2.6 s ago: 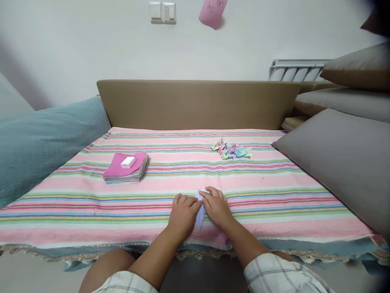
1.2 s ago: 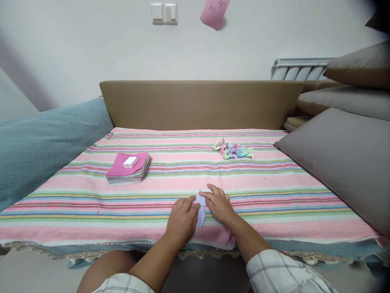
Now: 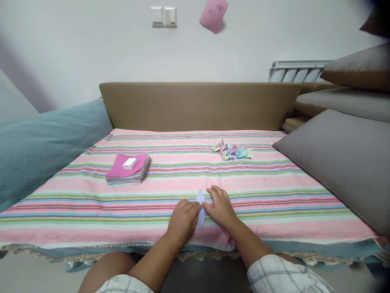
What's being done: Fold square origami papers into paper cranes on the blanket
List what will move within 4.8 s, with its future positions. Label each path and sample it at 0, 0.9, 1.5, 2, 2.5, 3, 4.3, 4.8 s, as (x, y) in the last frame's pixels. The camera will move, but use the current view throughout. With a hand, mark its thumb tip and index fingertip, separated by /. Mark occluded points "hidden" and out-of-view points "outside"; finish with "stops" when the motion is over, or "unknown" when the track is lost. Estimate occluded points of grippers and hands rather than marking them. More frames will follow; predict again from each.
lavender origami paper: (201, 210) (194, 202) (198, 207) (197, 212) (198, 213) (196, 203) (195, 199) (195, 197)
left hand: (198, 211)/(204, 207) (197, 204)/(189, 202) (196, 203)/(189, 202) (194, 207)/(192, 210) (192, 220)/(198, 211) (197, 212)/(195, 213) (194, 206)/(197, 202) (195, 206)/(197, 202)
right hand: (205, 202)/(206, 189) (201, 205)/(193, 202) (200, 204)/(196, 201) (200, 207)/(195, 204) (207, 214)/(199, 211) (202, 211)/(199, 211) (200, 204)/(195, 203) (200, 205)/(195, 204)

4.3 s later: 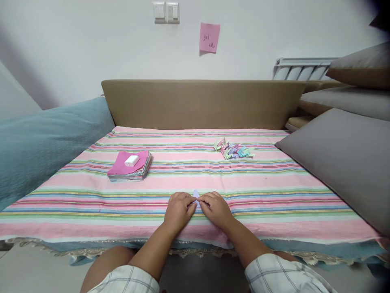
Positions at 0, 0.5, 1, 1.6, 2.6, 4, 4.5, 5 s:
left hand: (195, 204)/(198, 200) (196, 204)/(198, 200) (196, 204)/(198, 201) (196, 204)/(197, 202) (195, 204)/(197, 195) (194, 206)/(192, 200) (197, 202)/(189, 194) (198, 200)/(191, 196)
right hand: (201, 202)/(196, 200) (201, 203)/(196, 202) (201, 203)/(196, 201) (201, 203)/(196, 197) (201, 206)/(198, 207) (202, 204)/(199, 197) (202, 202)/(202, 194) (202, 202)/(200, 199)

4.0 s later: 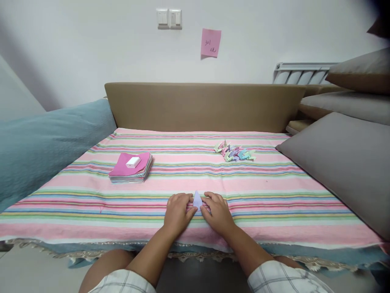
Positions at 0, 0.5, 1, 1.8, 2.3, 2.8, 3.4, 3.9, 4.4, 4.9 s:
lavender origami paper: (197, 200) (196, 198) (194, 197) (198, 197) (203, 202) (212, 261) (197, 274) (198, 212) (198, 179) (194, 183)
left hand: (195, 208)/(193, 202) (198, 204)/(190, 196) (199, 202)/(192, 198) (201, 205)/(196, 199) (203, 213)/(200, 202) outside/(207, 257) outside/(193, 276) (203, 225)/(196, 216) (197, 182)/(190, 178) (196, 187)/(194, 187)
right hand: (203, 206)/(199, 199) (203, 204)/(202, 197) (203, 204)/(201, 201) (201, 204)/(200, 198) (207, 206)/(206, 201) (223, 278)/(218, 251) outside/(203, 269) (203, 222)/(202, 213) (199, 180)/(199, 179) (196, 186)/(193, 185)

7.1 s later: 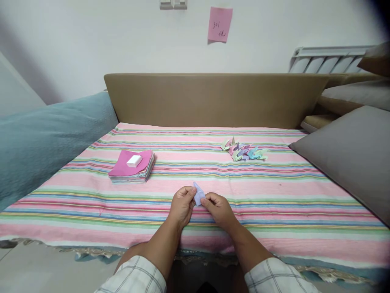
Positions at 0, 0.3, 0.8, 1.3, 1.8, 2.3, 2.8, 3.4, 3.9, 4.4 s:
lavender origami paper: (199, 194) (204, 188) (200, 191) (202, 195) (205, 199) (205, 199) (207, 200) (207, 202) (207, 202) (206, 199)
left hand: (195, 189)/(195, 193) (204, 197)/(201, 192) (202, 194)/(200, 194) (204, 198)/(202, 199) (208, 201)/(206, 200) (209, 201)/(208, 201) (210, 204)/(208, 204) (211, 205)/(208, 206) (211, 206)/(208, 206) (210, 202)/(207, 200)
right hand: (201, 199)/(204, 206) (206, 194)/(208, 202) (205, 198)/(205, 196) (208, 196)/(207, 194) (210, 196)/(208, 190) (210, 197)/(209, 192) (210, 198)/(208, 190) (210, 199)/(212, 195) (212, 201)/(213, 199) (211, 199)/(210, 199)

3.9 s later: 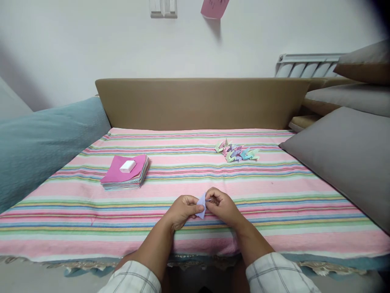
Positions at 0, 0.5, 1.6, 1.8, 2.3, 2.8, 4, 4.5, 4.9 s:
lavender origami paper: (202, 205) (200, 202) (197, 200) (197, 200) (193, 197) (193, 198) (196, 198) stops
left hand: (205, 209)/(203, 209) (204, 204)/(202, 202) (201, 201)/(197, 201) (201, 201)/(197, 200) (197, 197)/(194, 197) (196, 197)/(195, 198) (199, 199)/(195, 195) (200, 200)/(195, 199) (201, 201)/(197, 200)
right hand: (206, 203)/(207, 201) (205, 202)/(204, 201) (204, 200)/(201, 196) (204, 199)/(201, 196) (198, 202)/(197, 197) (198, 202)/(197, 201) (203, 196)/(202, 201) stops

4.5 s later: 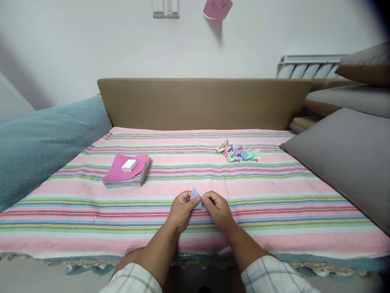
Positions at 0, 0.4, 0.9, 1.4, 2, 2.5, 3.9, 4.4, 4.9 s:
lavender origami paper: (196, 199) (197, 199) (197, 199) (194, 199) (195, 197) (200, 191) (198, 193) stops
left hand: (202, 199)/(197, 198) (202, 200)/(198, 199) (203, 200)/(201, 198) (199, 197)/(196, 197) (195, 193)/(195, 193) (200, 198)/(196, 196) (198, 198)/(195, 193) (195, 194)/(197, 198) (198, 197)/(198, 204)
right hand: (204, 197)/(203, 203) (205, 197)/(204, 201) (205, 196)/(204, 202) (202, 199)/(200, 203) (198, 201)/(198, 205) (202, 196)/(201, 197) (199, 201)/(199, 196) (201, 199)/(200, 198) (204, 196)/(202, 198)

